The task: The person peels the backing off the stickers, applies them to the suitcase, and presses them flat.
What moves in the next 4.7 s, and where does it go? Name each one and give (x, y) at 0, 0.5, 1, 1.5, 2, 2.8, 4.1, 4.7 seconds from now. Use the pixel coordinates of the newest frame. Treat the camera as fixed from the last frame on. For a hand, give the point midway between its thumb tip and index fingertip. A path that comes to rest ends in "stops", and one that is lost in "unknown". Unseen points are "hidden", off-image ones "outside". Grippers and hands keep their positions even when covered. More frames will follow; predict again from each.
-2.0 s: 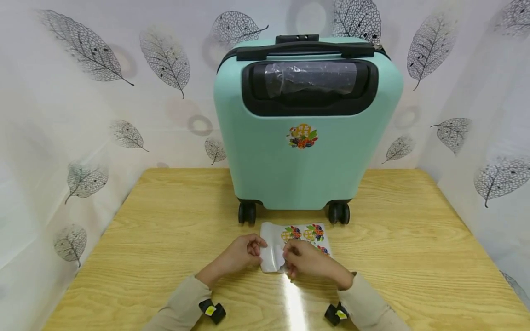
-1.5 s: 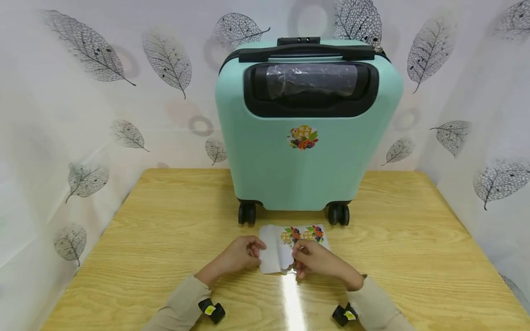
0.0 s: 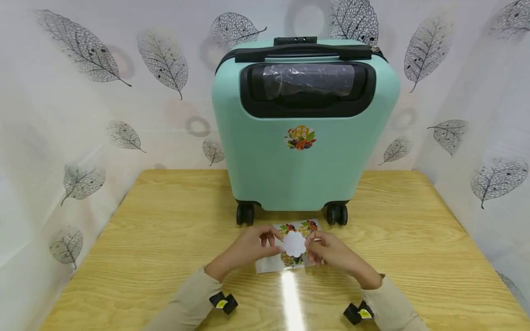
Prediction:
colorful fruit sticker: (294, 244) (292, 237) (293, 233) (292, 232) (292, 231) (289, 228) (269, 175) (264, 162)
left hand: (283, 246) (292, 245) (290, 245) (287, 241) (285, 237) (279, 234) (256, 180) (251, 164)
right hand: (305, 247) (303, 240) (301, 237) (296, 234) (301, 233) (297, 231) (280, 179) (274, 167)

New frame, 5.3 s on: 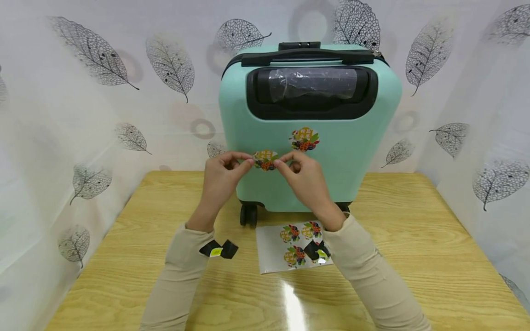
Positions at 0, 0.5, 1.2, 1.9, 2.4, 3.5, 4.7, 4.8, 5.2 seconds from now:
right hand: (275, 165) (275, 162) (274, 161) (274, 161) (273, 160) (274, 159) (265, 158) (265, 157) (266, 167)

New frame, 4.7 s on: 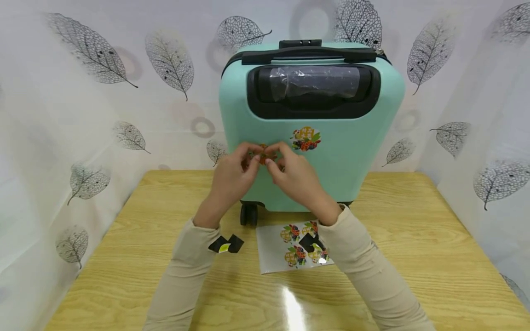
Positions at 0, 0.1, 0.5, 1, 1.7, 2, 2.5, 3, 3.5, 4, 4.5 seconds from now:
left hand: (260, 155) (259, 156) (257, 167) (262, 176) (261, 211) (264, 232) (267, 248) (270, 252) (275, 254) (279, 252) (278, 251)
right hand: (265, 157) (265, 157) (267, 166) (263, 175) (289, 203) (293, 224) (295, 244) (297, 254) stops

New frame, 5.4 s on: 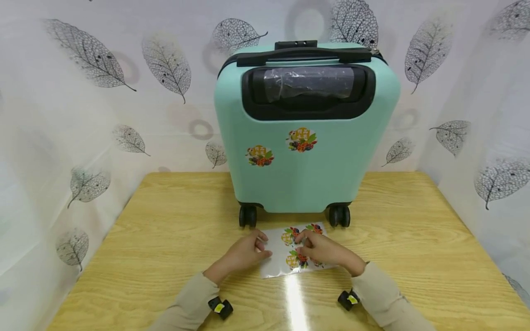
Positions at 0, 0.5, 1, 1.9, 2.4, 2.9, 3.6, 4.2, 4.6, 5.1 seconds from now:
left hand: (269, 248) (272, 245) (279, 245) (282, 243) (283, 245) (283, 245) (283, 245) (281, 247) (278, 247) (276, 247)
right hand: (296, 247) (292, 248) (291, 252) (289, 255) (286, 253) (286, 253) (289, 254) (295, 254) (301, 254) (309, 252)

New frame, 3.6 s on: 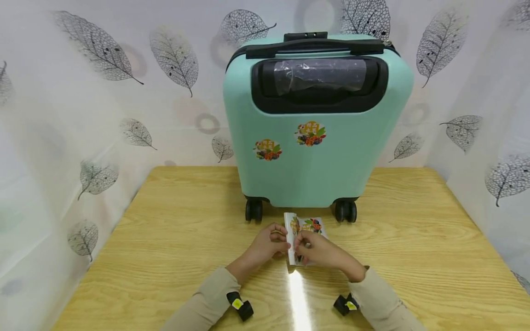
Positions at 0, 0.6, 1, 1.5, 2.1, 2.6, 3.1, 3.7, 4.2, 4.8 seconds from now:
colorful fruit sticker: (298, 250) (300, 249) (303, 248) (309, 247) (313, 245) (318, 243) (324, 235) (322, 229) (317, 226) (310, 226)
left hand: (289, 240) (287, 241) (284, 242) (282, 241) (281, 241) (279, 241) (277, 244) (292, 239) (306, 239) (306, 239)
right hand: (295, 248) (301, 249) (307, 248) (316, 247) (324, 244) (329, 241) (336, 235) (336, 231) (330, 229) (322, 230)

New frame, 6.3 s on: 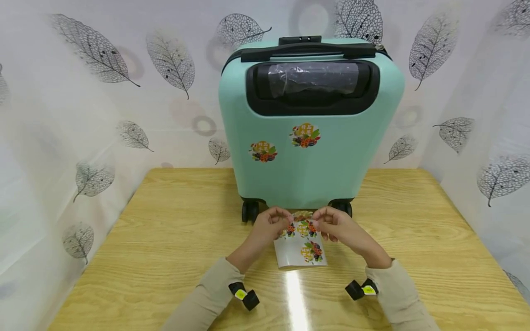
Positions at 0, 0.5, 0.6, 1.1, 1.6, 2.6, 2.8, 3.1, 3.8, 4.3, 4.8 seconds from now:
colorful fruit sticker: (303, 217) (302, 216) (303, 215) (303, 202) (301, 184) (303, 171) (304, 169) stops
left hand: (292, 219) (291, 217) (291, 216) (289, 206) (283, 186) (288, 177) stops
right hand: (313, 222) (311, 218) (312, 218) (313, 208) (313, 192) (314, 174) stops

